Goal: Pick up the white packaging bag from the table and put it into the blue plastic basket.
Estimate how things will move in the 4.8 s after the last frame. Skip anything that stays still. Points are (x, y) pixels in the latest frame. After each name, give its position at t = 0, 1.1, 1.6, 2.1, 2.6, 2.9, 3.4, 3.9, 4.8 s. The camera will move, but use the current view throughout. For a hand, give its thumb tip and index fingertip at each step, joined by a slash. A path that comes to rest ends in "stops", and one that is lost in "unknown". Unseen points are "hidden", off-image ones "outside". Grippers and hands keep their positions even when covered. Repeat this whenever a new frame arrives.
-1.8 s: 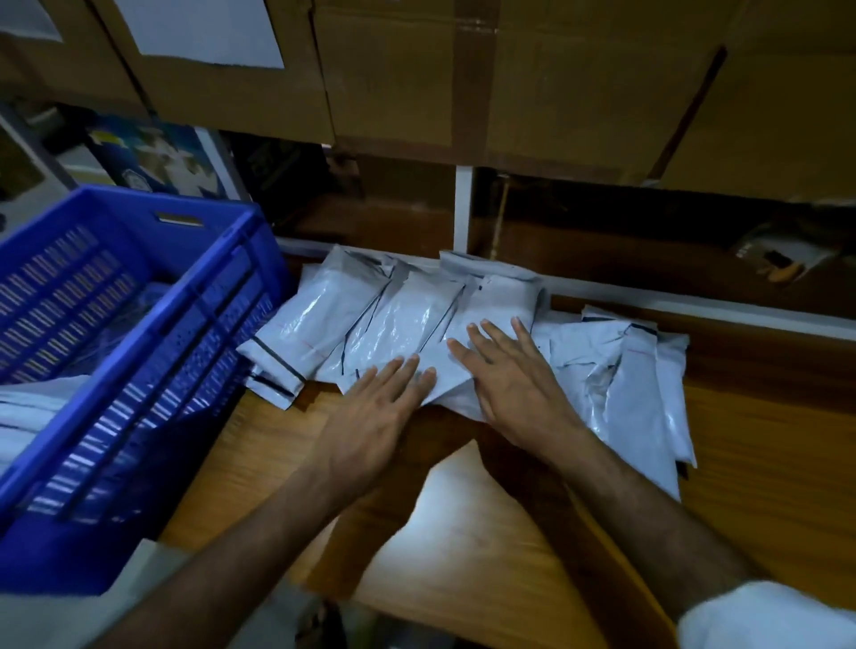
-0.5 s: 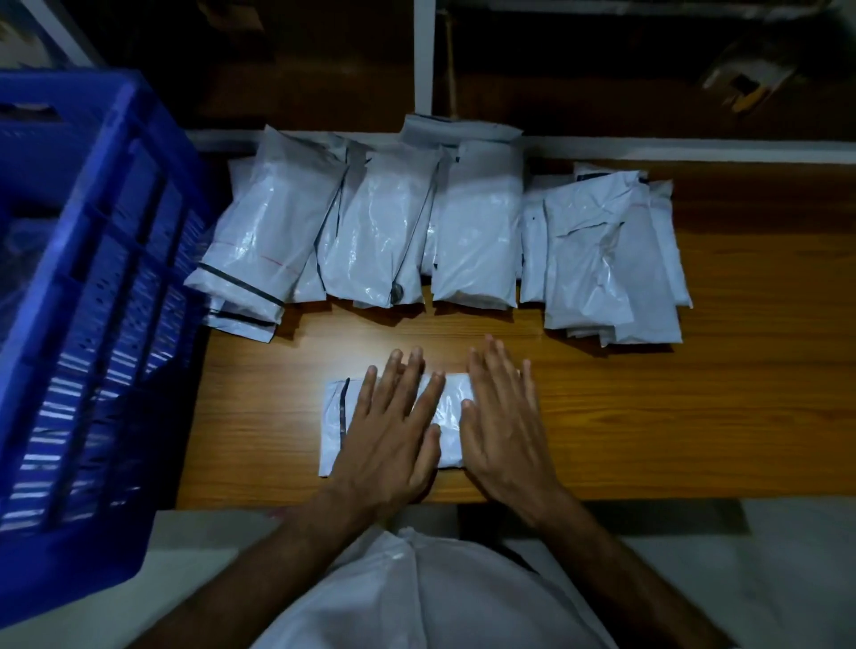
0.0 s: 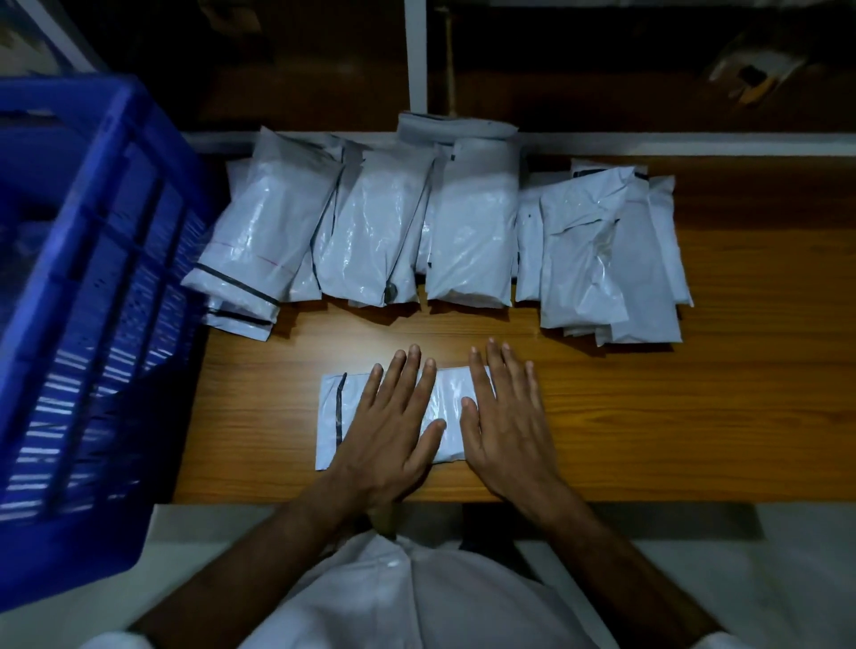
white packaging bag: (419, 418) (398, 409) (394, 411) (393, 410) (397, 403) (404, 401) (374, 323) (10, 263) outside
left hand: (438, 428)/(423, 363) (329, 458)/(383, 374) (356, 424)/(353, 343) (374, 420)/(363, 365) (416, 449)/(407, 374) (400, 438)/(396, 375) (304, 367)/(338, 295) outside outside
right hand: (467, 398)/(479, 347) (469, 440)/(440, 358) (436, 399)/(426, 345) (406, 408)/(408, 358) (448, 403)/(455, 353) (442, 443)/(433, 372) (451, 361)/(398, 289) (124, 304)/(70, 223) (37, 429)/(33, 348)

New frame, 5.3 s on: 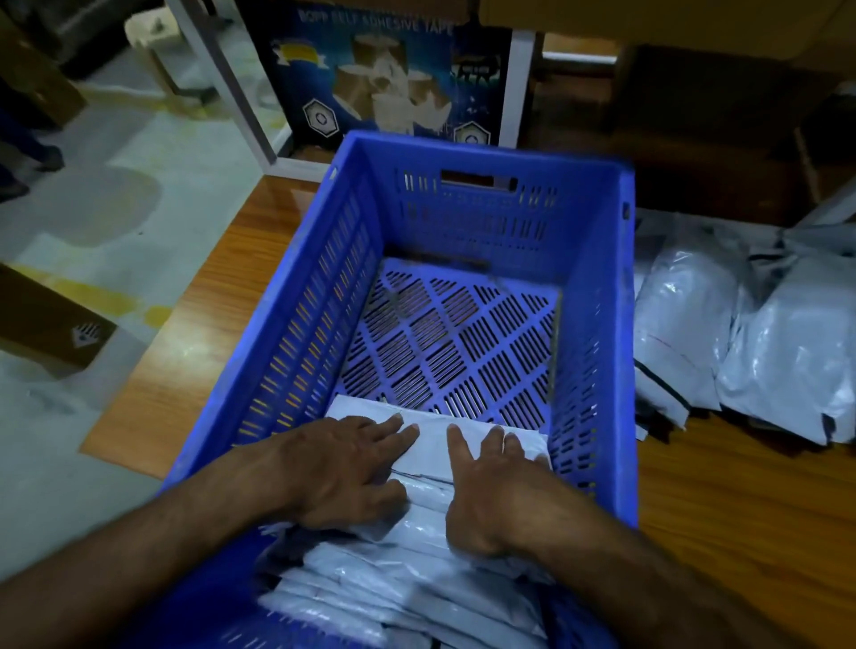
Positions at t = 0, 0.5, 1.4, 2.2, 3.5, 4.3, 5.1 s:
white packaging bag: (435, 443) (469, 455) stops
white packaging bag: (792, 348) (792, 348) (813, 322) outside (834, 589) (852, 594) (832, 581)
left hand: (406, 493)/(420, 424) (447, 446)/(438, 381) (839, 394)/(783, 339) (844, 601)/outside outside/(833, 524) outside (846, 592)/(812, 511)
right hand: (468, 513)/(457, 419) (518, 459)/(509, 354) outside outside outside outside outside

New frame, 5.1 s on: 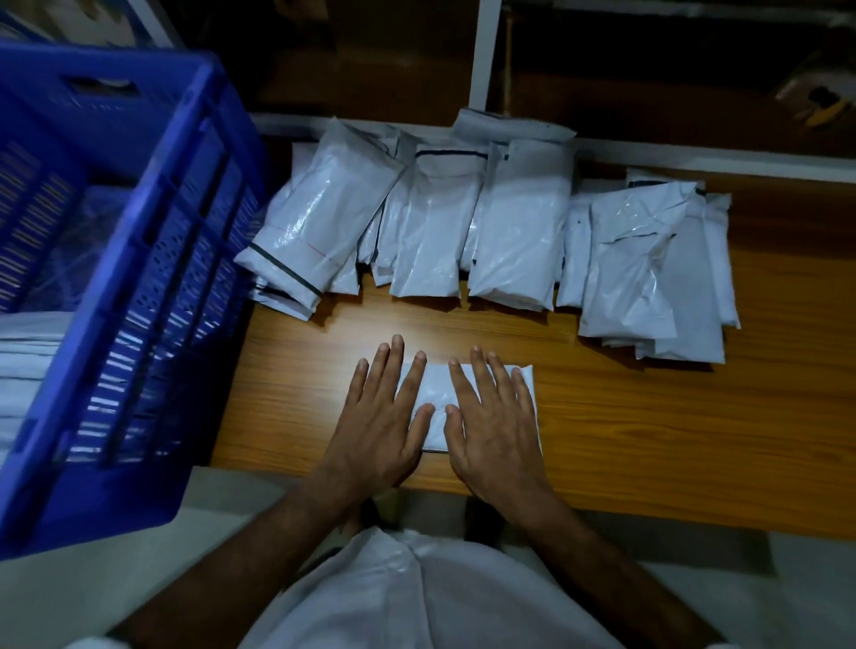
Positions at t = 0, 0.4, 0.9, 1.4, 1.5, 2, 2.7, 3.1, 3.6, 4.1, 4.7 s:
white packaging bag: (441, 407) (449, 401) (441, 404) (434, 386) (439, 385) (444, 380) (444, 381) (443, 372) (363, 278) outside (101, 310)
left hand: (426, 407)/(414, 353) (426, 437)/(442, 365) (387, 424)/(441, 342) (410, 394)/(407, 347) (409, 392)/(406, 344) (436, 387)/(439, 339) (441, 422)/(434, 345) (411, 393)/(415, 341) (317, 318)/(328, 236) outside (46, 336)/(96, 299)
right hand: (452, 407)/(458, 362) (469, 456)/(480, 380) (491, 424)/(482, 353) (447, 402)/(448, 349) (448, 399)/(449, 347) (473, 390)/(488, 342) (468, 402)/(485, 341) (478, 401)/(460, 337) (436, 309)/(394, 221) (60, 271)/(29, 188) (83, 345)/(125, 284)

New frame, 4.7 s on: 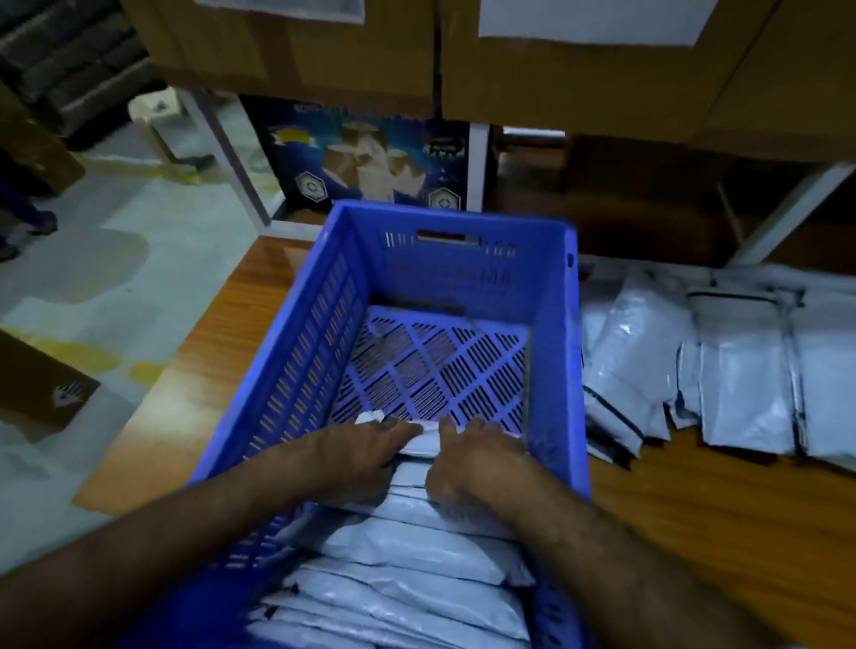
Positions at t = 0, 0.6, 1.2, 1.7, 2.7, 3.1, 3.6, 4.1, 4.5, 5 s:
white packaging bag: (428, 438) (419, 458) (477, 457) stops
white packaging bag with black stripe: (744, 372) (744, 372) (744, 372) (744, 372) (818, 433) outside (844, 583) (831, 583) stops
left hand: (390, 463)/(416, 424) (385, 480)/(397, 458) (453, 448)/(445, 381) outside/(770, 382) (816, 521)/(823, 457) (812, 635)/(836, 570) (813, 603)/(773, 535) (809, 576)/(786, 510) (811, 571)/(784, 508) outside
right hand: (437, 480)/(447, 412) (410, 489)/(436, 430) (520, 454)/(510, 363) (842, 434)/(815, 368) outside outside outside/(849, 538) (849, 593)/(846, 525) (847, 588)/(840, 522) outside

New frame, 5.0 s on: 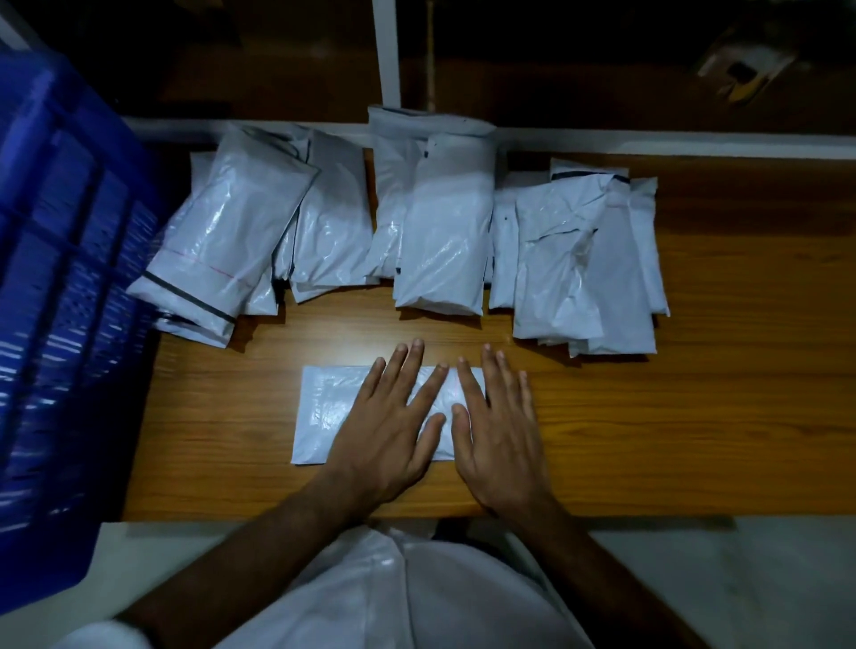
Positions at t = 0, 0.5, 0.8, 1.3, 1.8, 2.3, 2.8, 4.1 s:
white packaging bag with black stripe: (395, 415) (403, 418) (404, 417) (398, 402) (384, 418) (381, 412) (383, 409) (376, 386)
left hand: (434, 412)/(437, 360) (373, 407)/(369, 355) (374, 406)/(368, 354) (368, 437)/(381, 372) (342, 460)/(371, 365) (352, 419)/(353, 366) (362, 419)/(358, 363) (354, 411)/(360, 363)
right hand: (462, 404)/(468, 358) (408, 411)/(420, 361) (410, 408)/(417, 358) (417, 440)/(423, 364) (433, 437)/(416, 356) (391, 415)/(388, 361) (399, 412)/(396, 358) (418, 423)/(402, 355)

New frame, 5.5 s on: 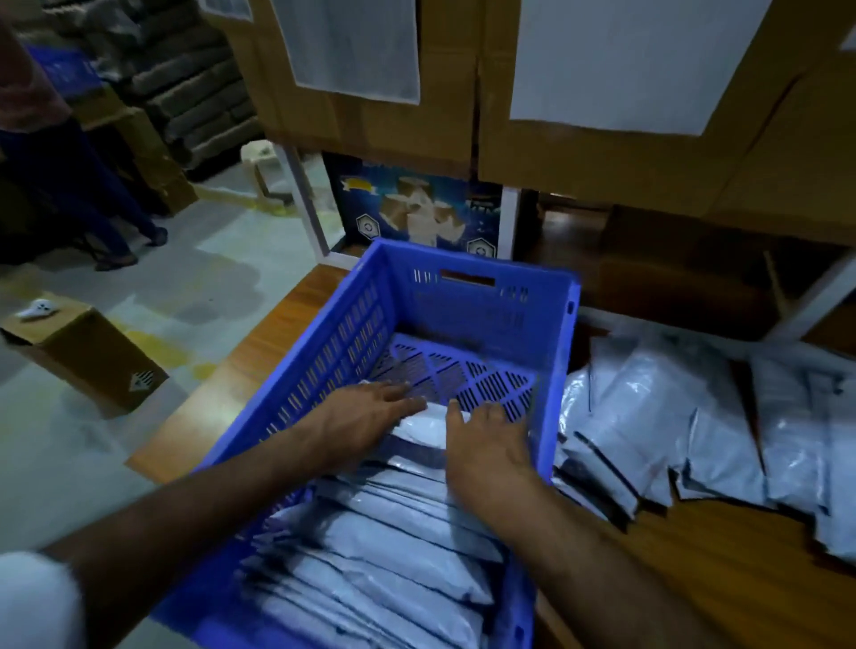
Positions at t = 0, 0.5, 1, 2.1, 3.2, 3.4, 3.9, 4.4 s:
white packaging bag with black stripe: (428, 423) (412, 463) (413, 460) (547, 527) (547, 527) (547, 527) (547, 527) hidden
white packaging bag: (840, 462) (840, 462) (840, 462) (840, 462) (786, 614) outside outside outside
left hand: (385, 435)/(419, 402) (391, 479)/(409, 456) (379, 463)/(408, 436) outside/(855, 494) outside/(783, 610) outside outside/(790, 632) outside/(778, 625)
right hand: (453, 457)/(458, 399) (421, 497)/(441, 444) (416, 485)/(441, 448) outside outside outside outside outside/(840, 642)

